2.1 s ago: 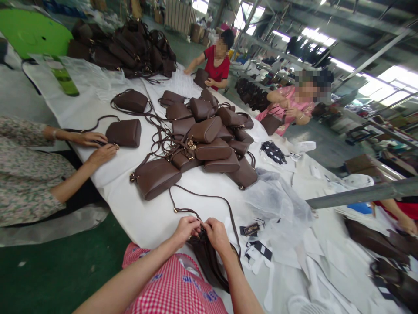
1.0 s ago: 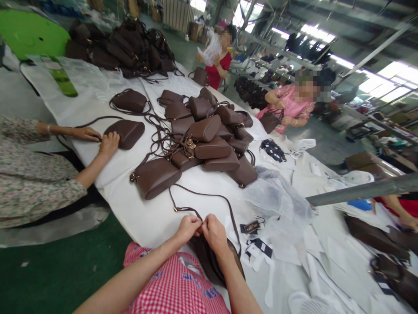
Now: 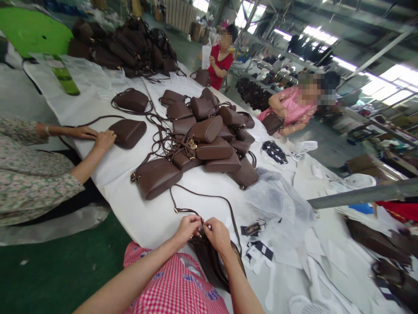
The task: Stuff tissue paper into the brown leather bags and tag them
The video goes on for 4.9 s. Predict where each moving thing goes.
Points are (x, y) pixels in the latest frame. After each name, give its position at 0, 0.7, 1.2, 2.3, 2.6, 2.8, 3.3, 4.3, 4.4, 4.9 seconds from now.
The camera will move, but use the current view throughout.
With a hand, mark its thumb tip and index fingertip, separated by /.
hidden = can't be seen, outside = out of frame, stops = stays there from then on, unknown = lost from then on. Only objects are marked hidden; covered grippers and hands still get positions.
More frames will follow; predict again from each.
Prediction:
left hand: (202, 224)/(203, 224) (202, 223)/(203, 224) (204, 223)/(203, 225) (203, 224)/(203, 225) (204, 223)/(203, 224) (204, 224)/(203, 224) (203, 223)/(202, 223) (198, 215)/(197, 222) (196, 213)/(193, 221) (187, 207)/(189, 218)
right hand: (206, 226)/(203, 228) (207, 222)/(204, 223) (208, 223)/(206, 225) (209, 223)/(206, 226) (208, 223)/(206, 227) (208, 223)/(206, 227) (208, 222)/(206, 225) (197, 244)/(195, 247) (198, 240)/(196, 243) (207, 224)/(200, 217)

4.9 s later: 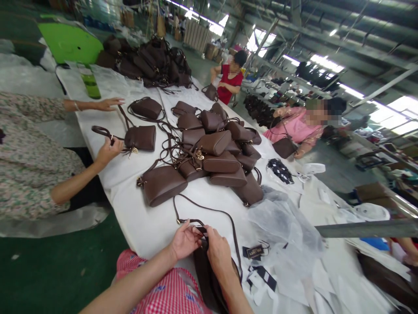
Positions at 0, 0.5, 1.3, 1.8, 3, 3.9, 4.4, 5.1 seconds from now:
brown leather bag with strap: (210, 277) (215, 276) (217, 278) (237, 281) (222, 278) (220, 270) (224, 278) (233, 277)
black hang tag: hidden hidden (184, 266) (213, 274) (199, 269) (195, 268) (203, 262) (208, 260)
right hand: (209, 240)/(203, 230) (205, 235)/(202, 235) (220, 274)/(218, 249) (248, 263)/(247, 248) outside (239, 251)/(230, 243) (243, 251)/(240, 250) (251, 249)/(247, 240)

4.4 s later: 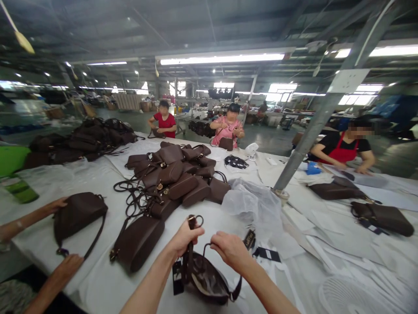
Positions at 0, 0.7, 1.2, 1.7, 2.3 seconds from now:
brown leather bag with strap: (206, 279) (213, 273) (207, 272) (214, 277) (216, 279)
black hang tag: (178, 277) (185, 273) (189, 276) (189, 293) (191, 296)
left hand: (202, 229)/(193, 223) (212, 254)/(217, 247) (208, 238)/(202, 243) (208, 248)/(201, 256) (206, 245)/(198, 253)
right hand: (213, 245)/(214, 247) (219, 239)/(215, 234) (245, 250)/(245, 235) (248, 285)/(241, 275) (254, 280)/(256, 283)

